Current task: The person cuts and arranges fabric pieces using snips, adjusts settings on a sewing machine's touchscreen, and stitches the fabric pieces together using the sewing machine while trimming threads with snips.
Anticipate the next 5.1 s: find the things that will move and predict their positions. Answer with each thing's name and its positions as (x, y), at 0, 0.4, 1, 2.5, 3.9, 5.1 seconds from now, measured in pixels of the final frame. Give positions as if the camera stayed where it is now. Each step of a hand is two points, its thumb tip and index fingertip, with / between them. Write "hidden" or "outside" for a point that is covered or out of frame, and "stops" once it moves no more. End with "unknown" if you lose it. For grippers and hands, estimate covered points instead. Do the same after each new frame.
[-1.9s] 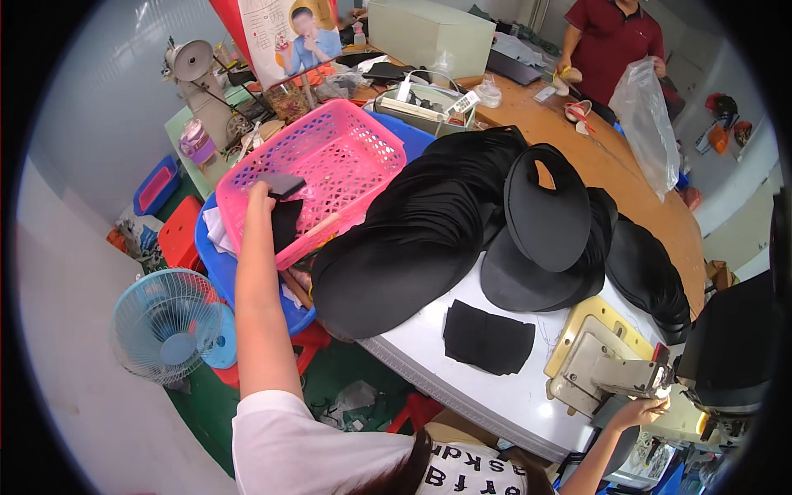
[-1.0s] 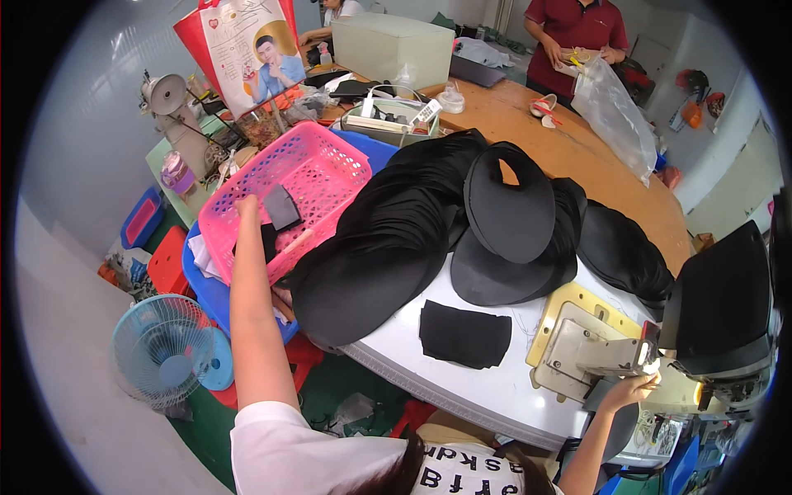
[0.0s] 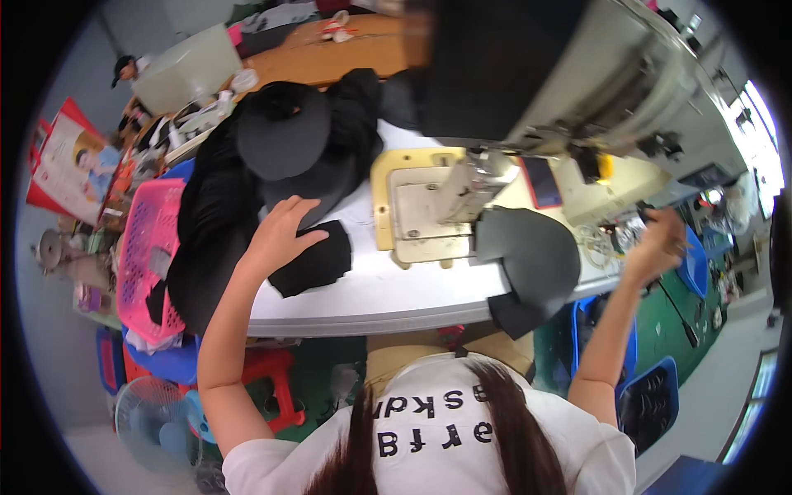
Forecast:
metal thread snips: hidden (504, 232) (498, 217) (601, 250) (507, 181) (515, 175)
curved black shoe upper piece: (535, 257) (535, 257) (534, 274) (556, 254) (494, 207) (488, 203)
small black elastic fabric patch: hidden (317, 251) (407, 281) (479, 281) (443, 218) (441, 210)
left hand: (320, 235)/(314, 209) (328, 241)/(317, 227) (411, 268)/(411, 266) (502, 259)/(503, 264) (463, 188)/(461, 182) (463, 180)/(464, 170)
right hand: (660, 216)/(654, 211) (498, 240)/(501, 228) (491, 232)/(500, 221) (604, 256)/(603, 243) (501, 187)/(499, 173) (509, 179)/(503, 176)

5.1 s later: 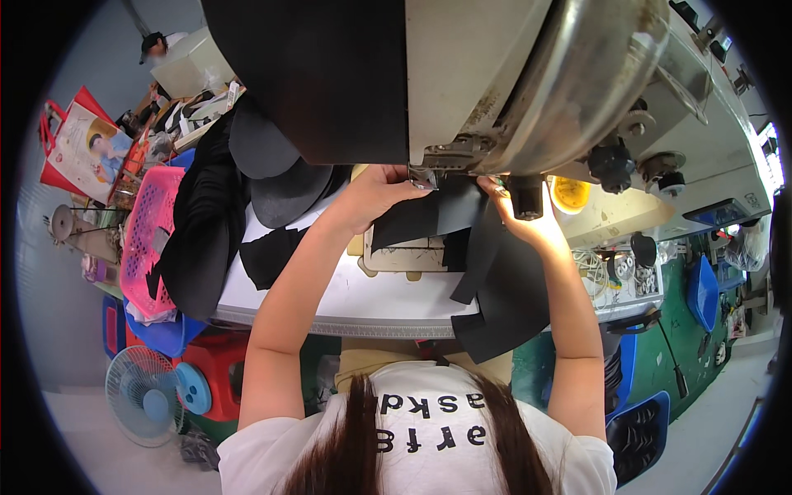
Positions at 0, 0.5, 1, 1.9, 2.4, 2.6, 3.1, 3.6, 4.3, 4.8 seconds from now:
metal thread snips: (497, 187) (483, 276) (702, 276) (700, 265) (706, 267) (705, 265) (671, 275) (677, 273) (689, 266) (688, 266)
small black elastic fabric patch: (406, 220) (422, 204) stops
left hand: (429, 191)/(435, 179) (416, 237)/(398, 179) (369, 234)/(356, 203) (355, 218)/(348, 202) stops
right hand: (489, 191)/(484, 187) (466, 246)/(477, 224) (709, 256)/(712, 242) (704, 247)/(702, 238) (712, 244)/(711, 237) (709, 244)/(708, 237) (679, 249)/(680, 246) (680, 246)/(686, 244) (691, 248)/(693, 244) (694, 249)/(693, 240)

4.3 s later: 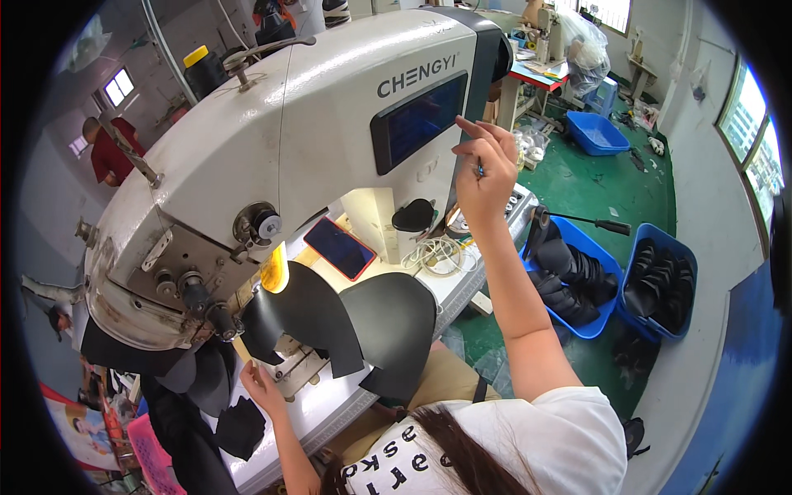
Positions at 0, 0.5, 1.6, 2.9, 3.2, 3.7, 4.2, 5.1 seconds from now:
metal thread snips: (479, 170) (477, 171) (472, 176) (479, 171) (474, 172) (475, 173) (474, 177) (468, 185)
right hand: (465, 156)/(460, 154) (468, 154)/(456, 152) (457, 160)/(447, 158) (467, 156)/(456, 153) (460, 156)/(451, 154) (462, 159)/(454, 159) (464, 159)/(453, 161) (453, 172)/(445, 170)

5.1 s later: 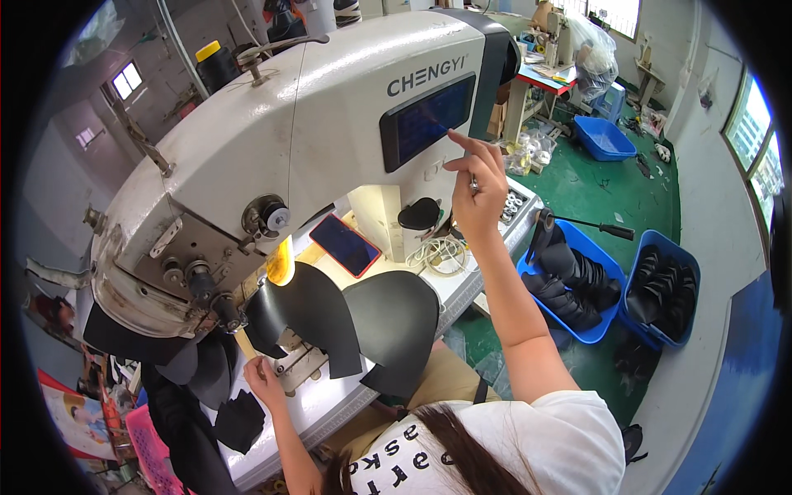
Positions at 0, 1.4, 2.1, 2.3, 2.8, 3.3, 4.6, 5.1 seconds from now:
metal thread snips: (474, 184) (310, 341) (320, 348) (319, 350) (308, 340) (296, 324) (288, 328) (323, 342)
curved black shoe upper piece: (312, 304) (298, 281) (305, 281) (304, 281) (298, 282) (288, 292) (295, 311) (311, 297)
small black elastic fabric patch: (264, 333) (265, 332) (257, 332) (257, 331) (254, 329) (250, 322) (246, 347) (275, 339)
left hand: (264, 362)/(261, 360) (274, 347)/(260, 334) (271, 348)/(267, 342) (271, 347)/(268, 342) (264, 340)/(260, 333) (260, 333)/(252, 324) (242, 360)/(238, 353) (267, 333)/(259, 313)
right hand: (460, 172)/(452, 169) (301, 317)/(276, 310) (314, 330)/(287, 321) (311, 328)/(285, 321) (305, 318)/(276, 315) (294, 308)/(266, 305) (293, 323)/(275, 313) (315, 322)/(283, 315)

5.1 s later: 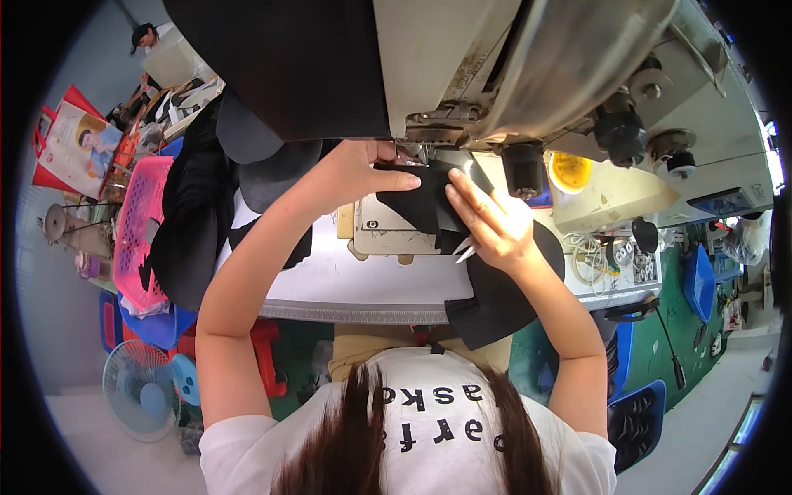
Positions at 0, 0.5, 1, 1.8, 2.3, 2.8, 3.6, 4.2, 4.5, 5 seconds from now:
metal thread snips: (467, 249) (464, 246) (463, 246) (473, 259) (481, 261) (480, 211) (479, 223) (483, 209) (485, 208) (522, 226)
curved black shoe upper piece: (460, 186) (455, 196) (453, 191) (459, 182) (451, 176) (444, 159) (452, 156) hidden (275, 62) (190, 127)
small black elastic fabric patch: (411, 202) (409, 197) (407, 194) (412, 190) (395, 161) (406, 159) (379, 153) hidden hidden hidden
curved black shoe upper piece: (501, 297) (501, 297) (501, 297) (501, 297) (501, 297) (501, 297) (501, 297) (501, 297) (501, 297) (490, 285)
small black elastic fabric patch: hidden hidden hidden hidden hidden hidden hidden hidden (247, 263) (275, 242)
left hand: (414, 190)/(408, 160) (423, 177)/(406, 150) (428, 172)/(421, 148) (412, 210)/(400, 180) (409, 210)/(415, 208) (410, 178)/(413, 171) (356, 82)/(372, 81) unknown
right hand: (471, 221)/(453, 190) (465, 223)/(450, 185) (464, 222)/(449, 182) (466, 227)/(454, 201) (471, 225)/(457, 208) (476, 191)/(451, 161) (479, 229)/(481, 216) (476, 225)/(486, 210) (485, 221)/(493, 211) (517, 227)/(513, 218)

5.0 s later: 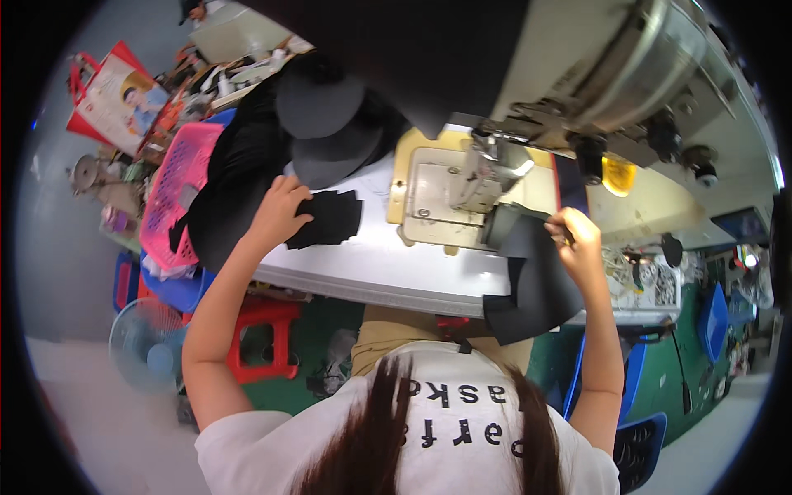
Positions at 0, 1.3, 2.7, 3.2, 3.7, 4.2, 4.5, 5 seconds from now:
metal thread snips: (561, 231) (540, 176) (500, 236) (511, 246) (523, 191) (482, 250) (517, 227) (508, 232)
curved black shoe upper piece: (538, 272) (512, 199) (511, 170) (520, 172) (503, 163) (527, 188) (497, 207) (505, 193)
small black elastic fabric patch: (322, 218) (446, 195) (466, 180) (467, 171) (473, 156) (450, 162) (444, 182) (471, 188)
left hand: (306, 219)/(307, 200) (472, 164)/(474, 159) (467, 203)/(468, 178) (465, 202)/(470, 192) (465, 171)/(473, 158) (432, 182)/(453, 160) (407, 189)/(425, 177) (475, 171)/(466, 164)
right hand: (555, 233)/(553, 223) (529, 180)/(534, 174) (498, 206)/(502, 181) (513, 219)/(508, 193) (521, 187)/(510, 160) (484, 240)/(476, 207) (522, 216)/(500, 183) (495, 223)/(505, 175)

